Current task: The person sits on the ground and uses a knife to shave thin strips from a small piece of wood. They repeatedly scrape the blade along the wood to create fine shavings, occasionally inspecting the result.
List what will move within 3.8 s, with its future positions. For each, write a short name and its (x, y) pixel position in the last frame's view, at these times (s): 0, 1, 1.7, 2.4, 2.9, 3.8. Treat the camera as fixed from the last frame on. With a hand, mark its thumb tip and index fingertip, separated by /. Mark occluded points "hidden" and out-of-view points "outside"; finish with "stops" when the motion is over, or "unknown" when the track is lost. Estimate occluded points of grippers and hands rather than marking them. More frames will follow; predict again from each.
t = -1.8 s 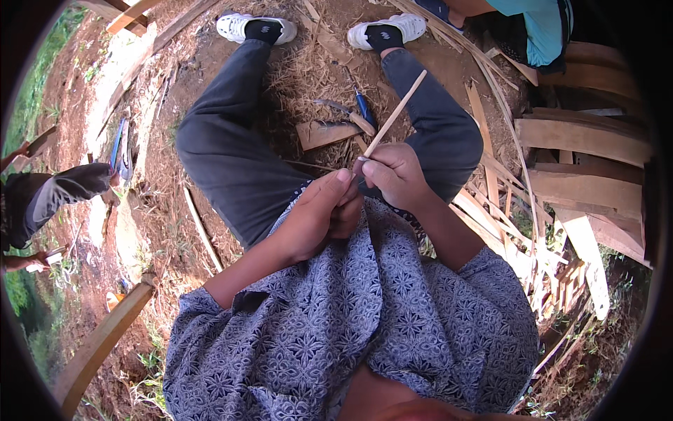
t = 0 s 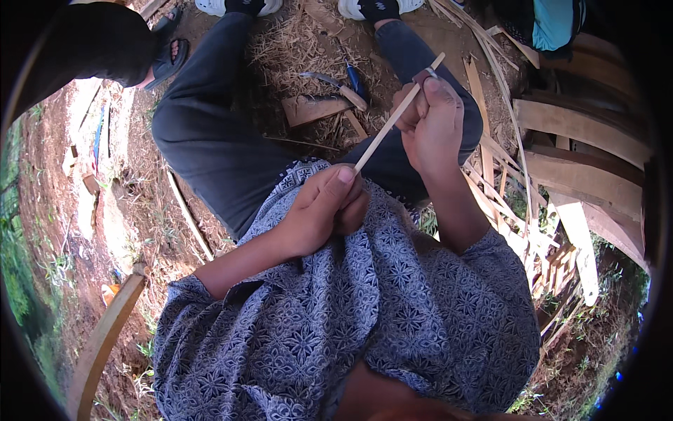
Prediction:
thin wooden stick: (396, 116) (410, 117) (402, 113) (412, 120) (406, 122) (407, 113)
small reddish-brown folded sandpaper: (425, 77) (438, 83) (411, 98) (454, 76) (406, 122) (371, 159)
right hand: (427, 72)/(426, 108) (438, 83)/(426, 101) (401, 112)/(399, 135) (451, 79)/(447, 107) (418, 112)/(410, 131) (397, 138)/(396, 161)

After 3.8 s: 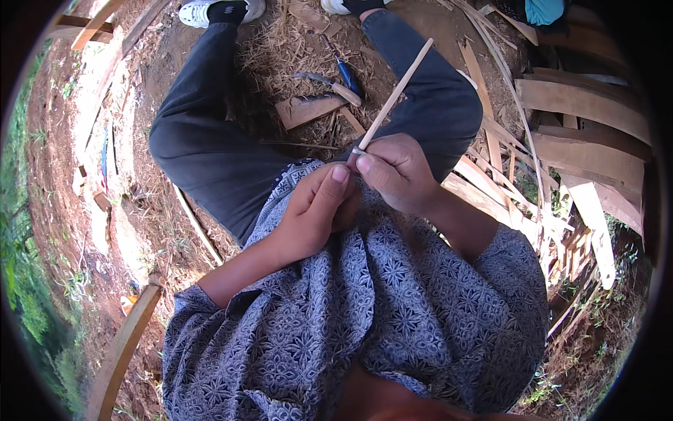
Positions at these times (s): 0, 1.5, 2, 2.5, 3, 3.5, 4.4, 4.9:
thin wooden stick: (388, 106) (381, 100) (385, 99) (379, 102) (379, 107) (394, 103) (380, 98) (360, 84)
small reddish-brown folded sandpaper: (356, 158) (417, 58) (426, 52) (366, 124) (406, 74) (433, 65) (357, 136) (340, 122)
left hand: (340, 163)/(338, 201) (331, 152)/(331, 191) (331, 161)/(329, 199) (336, 157)/(334, 191) (342, 175)/(334, 196) (340, 171)/(338, 197) (338, 166)/(331, 194) (317, 144)/(318, 182)
right hand: (380, 133)/(384, 157) (372, 117)/(366, 134) (416, 65)/(395, 85) (370, 131)/(360, 141) (400, 87)/(380, 103) (412, 82)/(396, 96) (380, 114)/(366, 130) (362, 97)/(358, 113)

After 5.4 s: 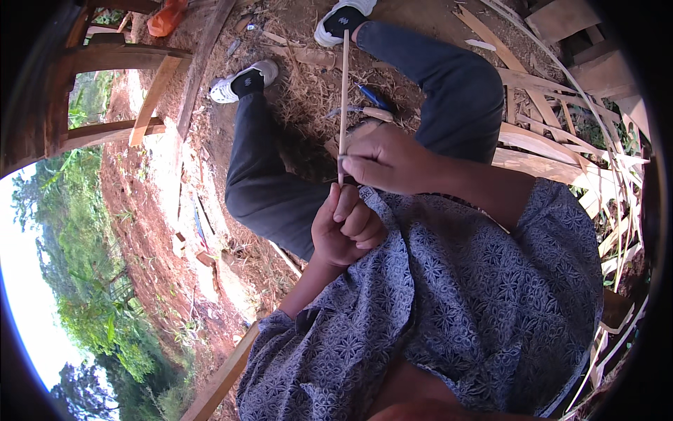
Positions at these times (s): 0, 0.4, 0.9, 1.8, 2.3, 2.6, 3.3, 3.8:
thin wooden stick: (344, 114) (356, 119) (363, 125) (333, 146) (308, 177) (248, 126) (300, 145) (319, 150)
small reddish-brown folded sandpaper: (343, 164) (363, 69) (373, 68) (338, 169) (341, 234) (345, 143) (347, 103) (358, 89)
left hand: (331, 183)/(337, 219) (333, 187)/(339, 226) (333, 187)/(340, 227) (267, 126)/(318, 113) (266, 98)/(287, 103) (210, 154)/(223, 141) (245, 176)/(259, 160) (297, 186)/(299, 179)
right hand: (351, 134)/(357, 147) (358, 96)/(357, 113) (350, 158)/(355, 166) (342, 168)/(350, 177) (340, 232)/(362, 239) (352, 145)/(351, 164) (351, 99)/(352, 123) (359, 92)/(363, 115)

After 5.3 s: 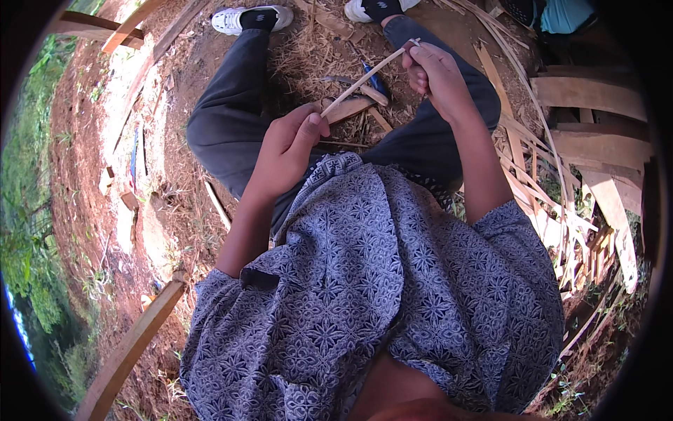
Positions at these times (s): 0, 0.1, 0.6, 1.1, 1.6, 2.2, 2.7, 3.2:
thin wooden stick: (361, 82) (363, 80) (362, 74) (378, 58) (392, 53) (396, 33) (399, 34) (405, 25)
small reddish-brown folded sandpaper: (410, 45) (414, 41) (411, 37) (395, 43) (428, 27) (390, 46) (398, 38) (386, 52)
left hand: (317, 117)/(323, 132) (319, 119)/(320, 134) (316, 117)/(319, 122) (344, 98)/(341, 116) (344, 90)/(345, 117) (356, 75)/(354, 105) (345, 75)/(348, 103) (359, 67)/(359, 98)
right hand: (414, 49)/(405, 65) (417, 45)/(407, 59) (415, 41)/(411, 60) (403, 44)/(398, 63) (424, 35)/(420, 55) (391, 50)/(392, 72) (390, 48)/(380, 69) (386, 54)/(377, 70)

